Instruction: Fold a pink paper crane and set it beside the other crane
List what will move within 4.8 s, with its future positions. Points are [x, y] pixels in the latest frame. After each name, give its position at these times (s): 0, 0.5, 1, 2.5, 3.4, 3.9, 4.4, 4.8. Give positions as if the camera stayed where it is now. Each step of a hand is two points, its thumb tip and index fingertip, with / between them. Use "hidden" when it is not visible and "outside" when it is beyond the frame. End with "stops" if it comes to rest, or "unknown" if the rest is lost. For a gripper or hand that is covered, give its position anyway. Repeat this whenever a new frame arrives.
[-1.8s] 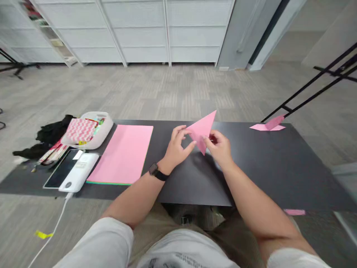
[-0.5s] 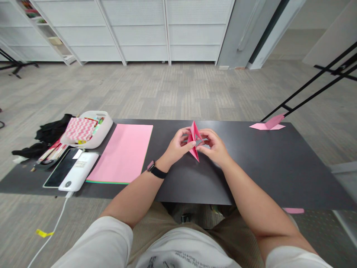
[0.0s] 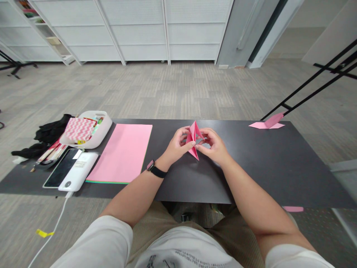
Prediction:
partly folded pink origami paper: [194, 138] [196, 138] [199, 137] [195, 148] [194, 151] [195, 153] [195, 155] [196, 156]
left hand: [195, 143]/[190, 135] [194, 145]/[189, 134] [200, 153]/[196, 129] [184, 145]/[192, 133] [190, 143]/[194, 138] [190, 144]/[194, 141] [192, 141]/[195, 141] [192, 148]/[197, 148]
right hand: [195, 146]/[196, 133] [203, 143]/[199, 132] [202, 143]/[200, 137] [202, 143]/[195, 133] [198, 143]/[193, 137] [197, 144]/[195, 141] [198, 144]/[194, 143] [202, 150]/[196, 146]

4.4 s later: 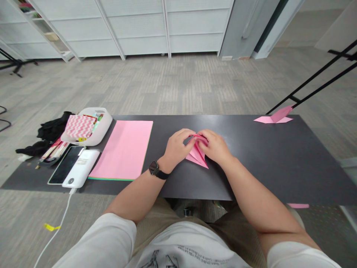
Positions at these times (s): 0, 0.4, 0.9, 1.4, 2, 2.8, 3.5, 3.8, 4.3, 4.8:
partly folded pink origami paper: [197, 151] [198, 153] [205, 146] [203, 144] [205, 141] [204, 145] [206, 146] [198, 139] [199, 141] [193, 154]
left hand: [194, 138]/[197, 137] [194, 145]/[199, 144] [197, 138]/[197, 130] [192, 129]/[195, 130] [193, 131]/[194, 134] [193, 131]/[196, 132] [195, 133]/[194, 135] [188, 127]/[186, 131] [192, 129]/[189, 133] [195, 142]/[194, 140]
right hand: [200, 141]/[196, 139] [204, 147]/[198, 143] [208, 138]/[204, 141] [203, 140]/[196, 133] [206, 140]/[207, 120] [204, 140]/[212, 113] [209, 135]/[203, 123] [212, 134]/[207, 118] [205, 136]/[204, 124] [199, 144]/[196, 140]

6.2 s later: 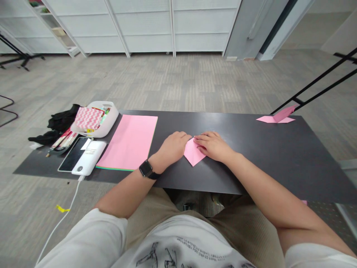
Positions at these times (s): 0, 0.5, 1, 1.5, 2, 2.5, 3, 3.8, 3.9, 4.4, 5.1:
left hand: [186, 143]/[191, 140] [195, 155]/[194, 145] [183, 159]/[184, 149] [193, 151]/[197, 142] [192, 152]/[197, 142] [194, 151]/[199, 143] [198, 160]/[201, 142] [189, 145]/[194, 137] [190, 146]/[195, 137] [190, 146]/[195, 137] [180, 150]/[183, 149]
right hand: [199, 147]/[193, 142] [200, 147]/[193, 142] [199, 147]/[192, 141] [199, 147]/[195, 139] [204, 150]/[200, 144] [214, 153]/[206, 150] [222, 155]/[212, 151] [206, 150]/[203, 145] [204, 147]/[200, 143] [199, 145]/[195, 138] [199, 145]/[195, 139]

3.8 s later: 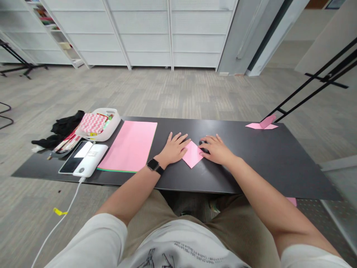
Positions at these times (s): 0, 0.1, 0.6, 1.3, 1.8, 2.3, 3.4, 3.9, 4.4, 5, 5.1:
partly folded pink origami paper: [192, 154] [192, 154] [191, 154] [191, 154] [191, 154] [192, 154] [193, 155] [191, 150] [191, 150] [192, 144] [192, 145]
left hand: [186, 148]/[190, 141] [187, 149]/[191, 142] [186, 149]/[191, 141] [178, 153]/[181, 153] [175, 156]/[179, 155] [189, 152]/[193, 142] [190, 153]/[193, 147] [188, 146]/[193, 142] [191, 154]/[193, 149] [189, 148]/[191, 147] [188, 146]/[191, 147]
right hand: [201, 153]/[198, 149] [200, 151]/[196, 146] [195, 148]/[191, 142] [195, 148]/[191, 143] [195, 148]/[191, 142] [194, 148]/[192, 143] [208, 157]/[204, 155] [198, 145]/[195, 142] [200, 145]/[196, 143] [203, 148]/[197, 146] [203, 148]/[197, 147]

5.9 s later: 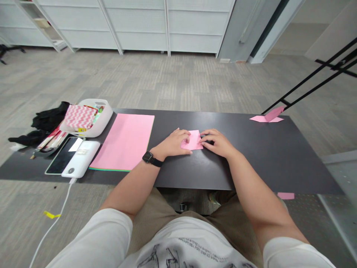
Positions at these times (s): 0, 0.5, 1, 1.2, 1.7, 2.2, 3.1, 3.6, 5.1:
left hand: [191, 154]/[188, 145] [190, 147]/[188, 147] [190, 148]/[189, 149] [190, 150]/[189, 150] [187, 154]/[190, 153] [187, 156]/[190, 154] [188, 157]/[193, 152] stops
right hand: [203, 143]/[199, 144] [204, 135]/[203, 137] [202, 135]/[203, 136] [202, 135]/[203, 137] [201, 135]/[200, 136] [200, 136]/[199, 136] [199, 136]/[198, 136] [197, 143]/[195, 140] [196, 143]/[196, 140]

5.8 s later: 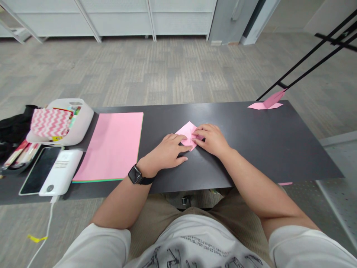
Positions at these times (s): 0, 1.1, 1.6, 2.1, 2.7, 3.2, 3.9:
left hand: [186, 158]/[192, 149] [190, 144]/[194, 145] [191, 141]/[192, 142] [189, 140]/[194, 138] stops
right hand: [193, 139]/[192, 137] [193, 139]/[191, 137] [192, 139]/[191, 137] [192, 139]/[191, 138] [191, 146]/[190, 137] [193, 143]/[190, 136] [192, 146]/[192, 139]

